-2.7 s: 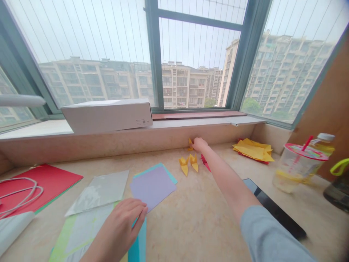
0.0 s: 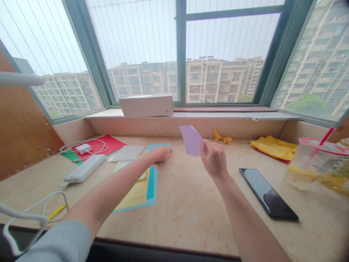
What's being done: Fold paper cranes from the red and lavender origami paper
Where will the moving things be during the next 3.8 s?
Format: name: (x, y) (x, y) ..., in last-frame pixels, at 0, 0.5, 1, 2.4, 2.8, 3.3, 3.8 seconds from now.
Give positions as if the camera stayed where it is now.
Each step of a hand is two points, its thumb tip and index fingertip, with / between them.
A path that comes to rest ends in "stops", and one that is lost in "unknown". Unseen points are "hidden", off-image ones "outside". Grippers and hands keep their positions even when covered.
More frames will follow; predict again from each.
lavender origami sheet: (191, 140) (190, 144) (186, 146) (182, 158) (173, 162) (174, 168) (177, 180)
right hand: (203, 145)/(200, 144) (202, 147)/(199, 145) (197, 148)/(195, 146) (184, 159)/(186, 149) (180, 175)/(171, 159) (175, 166)/(177, 154) (176, 159)/(176, 160)

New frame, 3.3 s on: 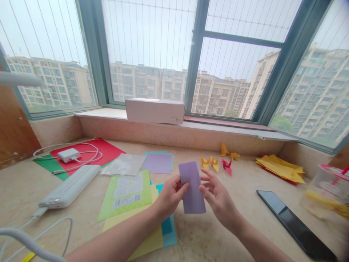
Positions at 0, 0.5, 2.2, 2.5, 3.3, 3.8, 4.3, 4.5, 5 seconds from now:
lavender origami sheet: (192, 188) (199, 204) (195, 189) (193, 188) (201, 204) (202, 204) (202, 205) (202, 205) (198, 195)
left hand: (194, 184)/(195, 181) (200, 196)/(204, 194) (194, 184)/(194, 187) (193, 183)/(195, 181) (201, 196)/(203, 199) (203, 199)/(203, 198) (201, 196)/(203, 200) (201, 196)/(202, 200) (198, 190)/(200, 190)
right hand: (201, 188)/(199, 171) (205, 179)/(199, 179) unknown

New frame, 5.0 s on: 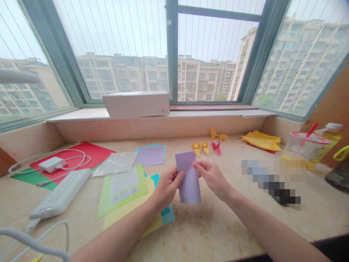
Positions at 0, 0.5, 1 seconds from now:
left hand: (188, 173)/(191, 173) (186, 171)/(186, 185) (179, 165)/(182, 183)
right hand: (194, 163)/(190, 168) (188, 171)/(185, 180) (186, 173)/(189, 190)

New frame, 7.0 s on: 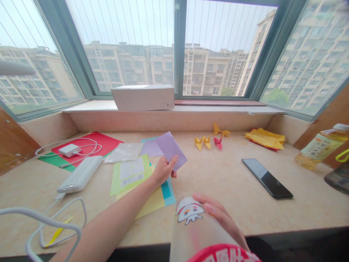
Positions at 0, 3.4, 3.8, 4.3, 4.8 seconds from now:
lavender origami sheet: (171, 150) (173, 150) (177, 154) (183, 167) (183, 174)
plastic cup with red straw: (204, 237) (306, 159) stops

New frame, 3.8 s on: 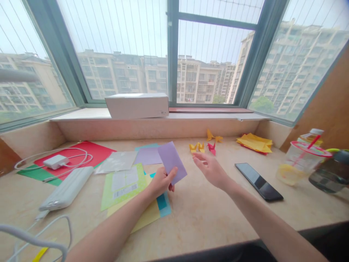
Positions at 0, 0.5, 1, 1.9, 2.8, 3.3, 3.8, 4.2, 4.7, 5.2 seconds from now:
lavender origami sheet: (172, 162) (179, 175) (179, 182) (185, 170) (181, 159) (177, 157) (181, 164) (181, 171) stops
left hand: (179, 169)/(176, 183) (175, 167)/(175, 179) (178, 169)/(178, 179) (184, 173)/(181, 185) (179, 167)/(179, 180) (177, 164)/(178, 179) (181, 169)/(181, 182) (180, 167)/(183, 175) (177, 164)/(179, 171) (173, 161)/(178, 170)
right hand: (196, 159)/(193, 156) (181, 165)/(179, 170) (186, 159)/(184, 163) (192, 154)/(189, 160) (183, 164)/(182, 171) (181, 167)/(181, 177) (183, 163)/(180, 166) (183, 165)/(180, 160) (185, 168)/(179, 167) (188, 168)/(179, 166)

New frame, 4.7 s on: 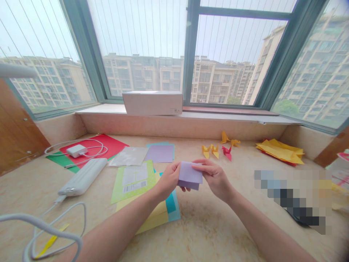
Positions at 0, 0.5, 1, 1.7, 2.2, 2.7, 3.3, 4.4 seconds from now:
lavender origami sheet: (190, 175) (191, 175) (191, 171) (190, 172) (191, 174) (192, 172) (194, 174) (201, 176)
right hand: (198, 170)/(191, 168) (201, 170)/(192, 167) (201, 161)/(193, 160) (200, 168)/(193, 161) (201, 171)/(192, 164) (200, 163)/(193, 165) (201, 161)/(199, 173) (202, 162)/(199, 162)

